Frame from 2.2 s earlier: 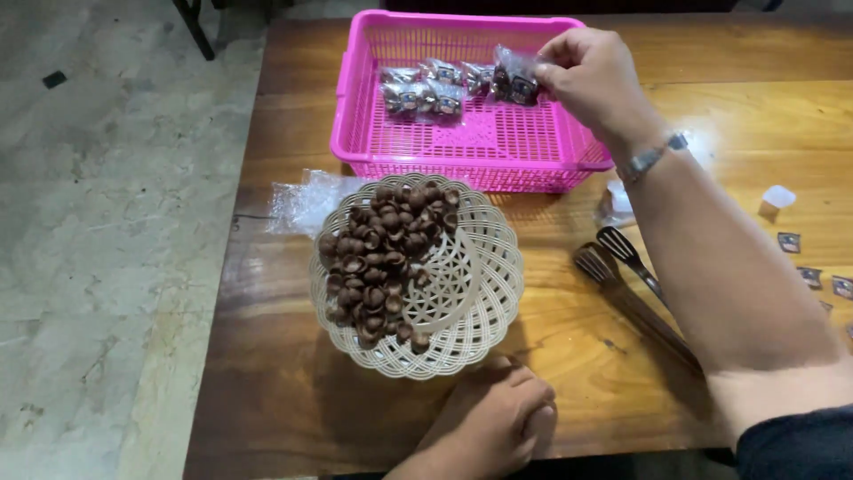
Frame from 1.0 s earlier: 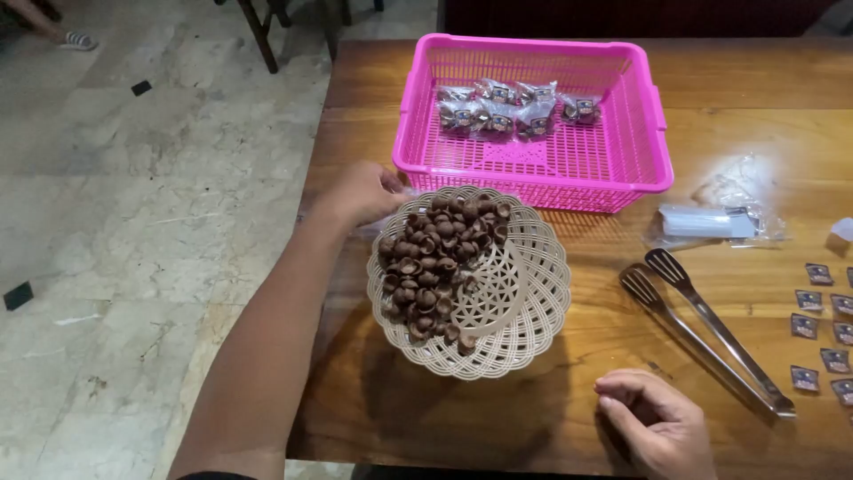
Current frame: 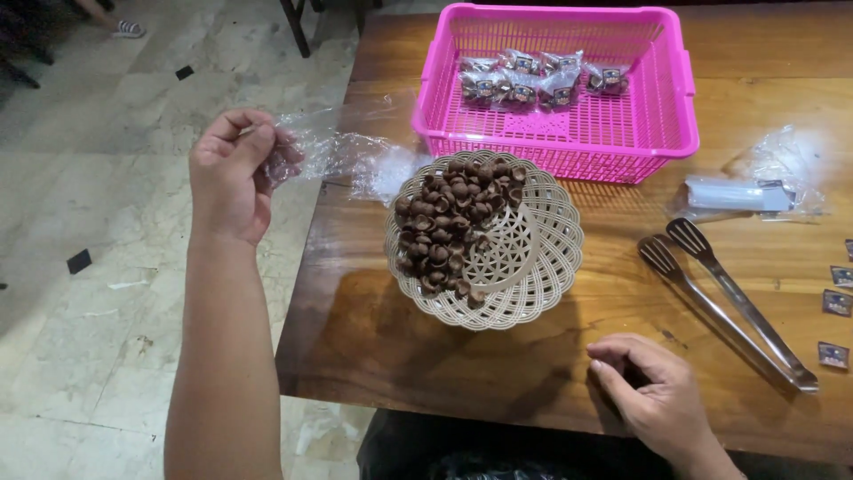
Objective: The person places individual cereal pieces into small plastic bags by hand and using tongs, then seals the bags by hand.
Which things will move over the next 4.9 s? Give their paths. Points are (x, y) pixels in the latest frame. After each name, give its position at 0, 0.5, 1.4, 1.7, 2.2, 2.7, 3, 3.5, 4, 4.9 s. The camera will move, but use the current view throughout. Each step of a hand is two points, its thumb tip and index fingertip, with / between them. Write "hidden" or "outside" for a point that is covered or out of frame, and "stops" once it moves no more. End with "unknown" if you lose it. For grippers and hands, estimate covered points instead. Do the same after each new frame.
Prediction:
small clear plastic bag: (309, 140) (502, 440) (614, 359) (601, 349) (612, 325) (617, 339) (614, 359) (613, 345) (615, 354) outside
left hand: (272, 129)/(268, 126) (466, 430)/(460, 421) (601, 388)/(582, 402) (609, 395)/(587, 386) (597, 369)/(603, 369) (612, 376)/(597, 391) (607, 371)/(595, 381) (593, 372)/(595, 345) (591, 374)/(601, 365) outside
right hand: (594, 365)/(590, 355) (588, 455)/(580, 359) (583, 431)/(600, 400) (612, 401)/(615, 399) (602, 381)/(602, 369) (634, 389)/(641, 393) (632, 401)/(644, 409) (613, 370)/(636, 390) (632, 385)/(647, 389) outside

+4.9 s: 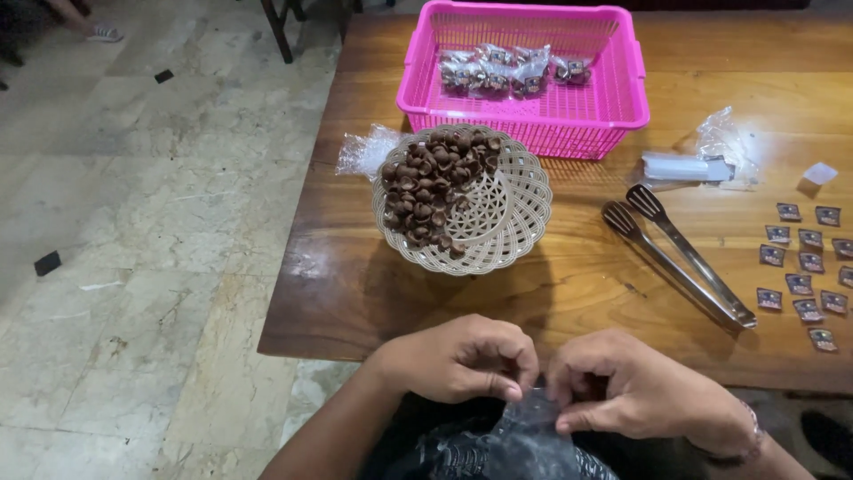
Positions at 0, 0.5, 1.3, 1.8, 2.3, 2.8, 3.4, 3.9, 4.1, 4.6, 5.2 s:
small clear plastic bag: (530, 427) (509, 412) (497, 366) (454, 319) (447, 322) (453, 324) (473, 319) (474, 321) (478, 319) (473, 310) (472, 312)
slotted metal tongs: (676, 256) (676, 256) (676, 256) (670, 238) (469, 134) (515, 115) (556, 125) (578, 164) (567, 175) (572, 179) (567, 192)
left hand: (523, 400)/(523, 393) (497, 390)/(504, 371) (510, 382)/(514, 349) (471, 335)/(470, 306) (461, 330)/(462, 306) (468, 338)/(472, 310) (491, 334)/(494, 307) (489, 336)/(494, 305) (493, 336)/(496, 303) (493, 336)/(486, 299) (493, 339)/(491, 295)
right hand: (551, 428)/(561, 411) (527, 390)/(523, 388) (566, 373)/(556, 340) (682, 265)/(686, 236) (456, 132)/(450, 136) (538, 103)/(497, 106) (572, 130)/(552, 113) (591, 181)/(578, 152) (573, 190)/(561, 155) (588, 196)/(578, 163) (586, 210)/(565, 183)

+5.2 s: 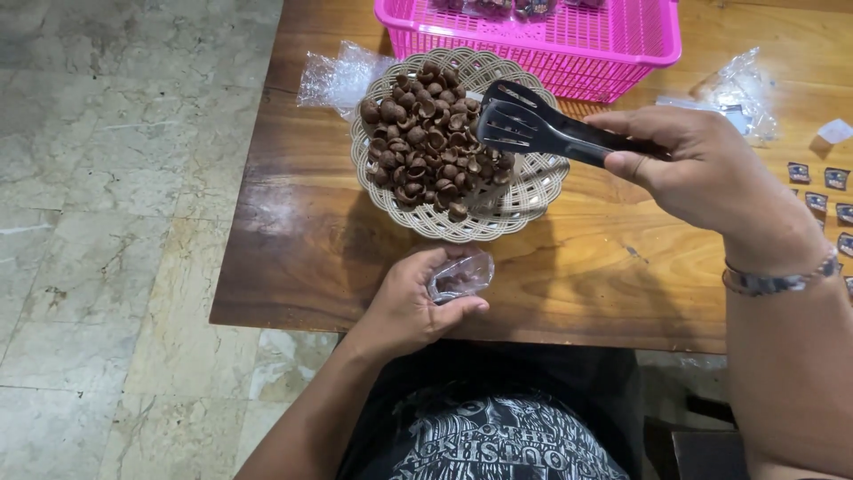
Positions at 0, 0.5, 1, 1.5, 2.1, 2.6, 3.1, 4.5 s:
slotted metal tongs: (582, 137) (590, 245) (567, 273) (569, 274) (564, 275) (582, 264) (616, 131) (594, 155)
right hand: (603, 161)/(580, 125) (624, 267)/(604, 213) (607, 284)/(575, 243) (609, 292)/(583, 247) (603, 291)/(570, 253) (615, 287)/(592, 231) (647, 148)/(625, 114) (624, 178)/(612, 132)

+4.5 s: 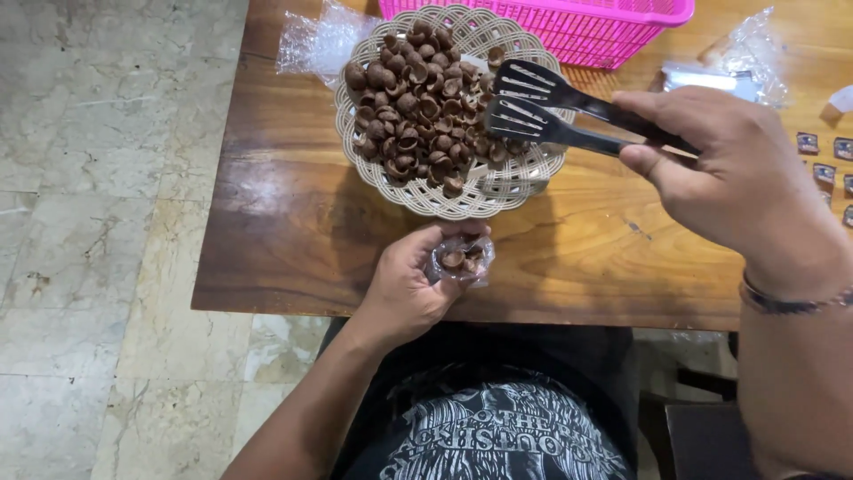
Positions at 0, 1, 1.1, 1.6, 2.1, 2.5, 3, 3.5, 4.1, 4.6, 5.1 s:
small clear plastic bag: (461, 259) (510, 264) (512, 265) (507, 258) (510, 257) (508, 262) (529, 286) (540, 277) (535, 277) (513, 267) (500, 269)
slotted metal tongs: (600, 124) (669, 184) stops
left hand: (485, 274)/(485, 232) (520, 274)/(542, 236) (527, 263)/(545, 230) (526, 252)/(532, 223) (533, 261)/(536, 221) (520, 276)/(538, 236) (528, 289)/(547, 252) (533, 261)/(535, 261) (506, 263)/(529, 263) (531, 294)/(543, 237) (503, 287)/(512, 231)
right hand: (632, 149)/(621, 97) (546, 256)/(546, 245) (536, 247)/(539, 241) (531, 236)/(538, 231) (540, 237)/(536, 231) (534, 258)/(524, 258) (565, 267)/(552, 270) (588, 270)/(559, 268) (579, 257)/(548, 259) (564, 276)/(538, 273) (523, 300)/(517, 309)

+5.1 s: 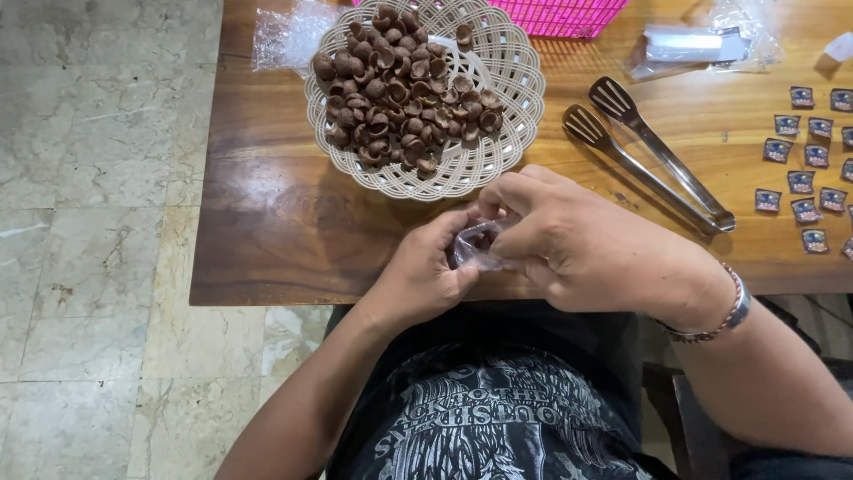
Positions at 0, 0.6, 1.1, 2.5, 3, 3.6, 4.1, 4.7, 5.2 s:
small clear plastic bag: (478, 247) (477, 239) (473, 240) (470, 234) stops
slotted metal tongs: (646, 155) (646, 155) (667, 131) (610, 188) (581, 94) (598, 112) (594, 142) (565, 119) (597, 187)
left hand: (486, 265)/(492, 210) (486, 269)/(493, 226) (492, 274)/(491, 225) (488, 270)/(493, 228) (489, 270)/(488, 250) (486, 264)/(482, 257) (490, 263)/(480, 258) (488, 263)/(488, 248) (489, 262)/(494, 231)
right hand: (499, 275)/(494, 285) (600, 184)/(612, 123) (665, 159)/(662, 116) (635, 215)/(596, 144) (590, 117)/(575, 56) (618, 139)/(592, 96) (619, 175)/(588, 105) (589, 137)/(555, 97) (627, 207)/(588, 140)

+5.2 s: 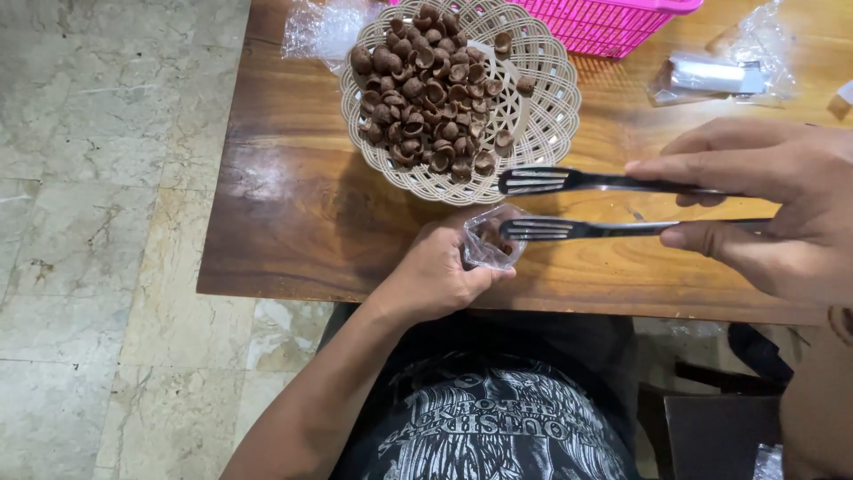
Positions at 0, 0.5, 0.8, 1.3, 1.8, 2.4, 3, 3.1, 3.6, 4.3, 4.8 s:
slotted metal tongs: (633, 205) (598, 145) (614, 147) (610, 139) (589, 129) (615, 206) (609, 143) (625, 157) (597, 146) (625, 206) (596, 151)
left hand: (511, 271)/(517, 240) (509, 273)/(508, 258) (510, 273)/(509, 257) (508, 273)/(511, 254) (509, 274)/(510, 254) (511, 273)/(520, 235) (510, 274)/(509, 253) (510, 273)/(510, 253) (511, 272)/(509, 250) (511, 269)/(515, 239) (509, 272)/(507, 244)
right hand: (663, 227)/(631, 158) (622, 165)/(598, 122) (636, 167)/(622, 122) (621, 173)/(605, 106) (610, 147)/(590, 104) (645, 236)/(613, 165) (632, 161)/(615, 117) (650, 176)/(628, 128) (609, 176)/(592, 111) (657, 219)/(627, 168) (616, 169)/(598, 129)

